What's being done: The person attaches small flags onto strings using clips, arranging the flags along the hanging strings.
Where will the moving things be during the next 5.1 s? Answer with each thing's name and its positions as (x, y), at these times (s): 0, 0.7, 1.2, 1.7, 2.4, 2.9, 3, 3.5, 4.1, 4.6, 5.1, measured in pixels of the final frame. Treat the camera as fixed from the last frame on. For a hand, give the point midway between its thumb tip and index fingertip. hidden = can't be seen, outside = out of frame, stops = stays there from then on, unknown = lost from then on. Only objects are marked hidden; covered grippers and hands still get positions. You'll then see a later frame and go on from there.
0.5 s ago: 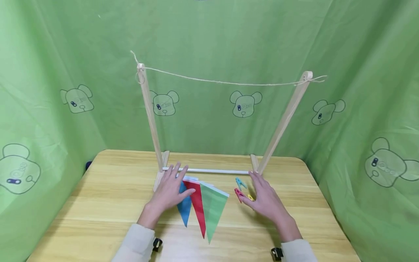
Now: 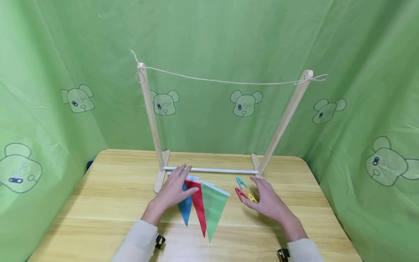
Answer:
left hand: (205, 176) (209, 178) (212, 179) (214, 179) (216, 183) (216, 183) (216, 183) (216, 185) (215, 188) stops
right hand: (257, 187) (259, 194) (260, 199) (261, 202) stops

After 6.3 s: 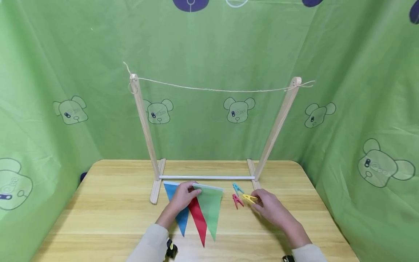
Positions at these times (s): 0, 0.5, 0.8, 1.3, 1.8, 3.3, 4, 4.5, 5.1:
green triangular flag: (209, 205) (209, 200) (210, 197) (210, 189) (210, 183) (213, 165) (217, 159) (220, 155) (224, 150)
yellow clothespin: (249, 199) (250, 193) (249, 189) (248, 185) (248, 179) (254, 158) (257, 150) (261, 141) (266, 132)
left hand: (212, 189) (211, 186) (210, 186) (210, 182) (211, 176) (216, 156) (221, 148) (223, 145) (228, 137)
right hand: (261, 201) (261, 193) (261, 189) (260, 185) (259, 180) (266, 158) (271, 151) (277, 143) (281, 135)

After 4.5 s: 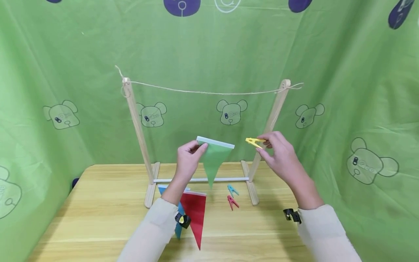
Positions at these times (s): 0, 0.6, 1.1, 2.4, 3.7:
green triangular flag: (213, 157) (217, 152) (225, 148) (242, 133) (253, 123)
yellow clothespin: (254, 142) (258, 133) (264, 125) (273, 99) (277, 89)
left hand: (216, 147) (221, 138) (229, 133) (240, 118) (250, 108)
right hand: (269, 144) (272, 136) (279, 127) (288, 99) (291, 88)

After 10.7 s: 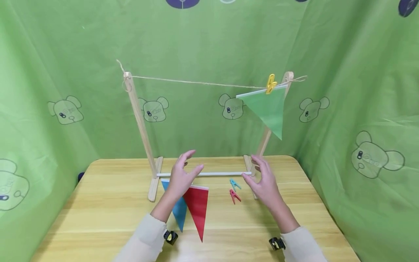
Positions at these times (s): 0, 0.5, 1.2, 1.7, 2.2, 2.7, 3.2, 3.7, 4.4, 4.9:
left hand: (210, 157) (205, 171) (198, 180) (197, 183) (196, 183) (195, 185) (195, 186) stops
right hand: (257, 164) (251, 177) (246, 192) (244, 197) stops

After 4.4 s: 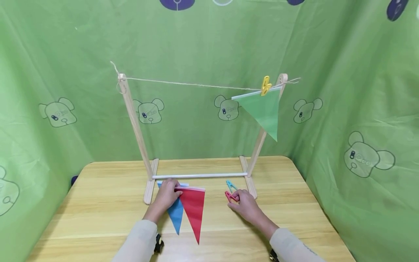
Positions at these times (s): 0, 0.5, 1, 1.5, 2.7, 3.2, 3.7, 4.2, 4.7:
red triangular flag: (194, 207) (194, 207) (194, 207) (194, 207) (191, 199) (192, 194) (194, 185) (195, 178) (195, 172)
red clothespin: (230, 196) (230, 197) (230, 197) (232, 194) (232, 184) (236, 176) (237, 170) (238, 164) (238, 156)
left hand: (192, 190) (192, 191) (192, 190) (193, 189) (194, 179) (196, 175) (195, 169) (196, 164) (195, 160)
right hand: (241, 201) (241, 200) (242, 200) (242, 195) (244, 185) (248, 178) (248, 171) (249, 165) (250, 158)

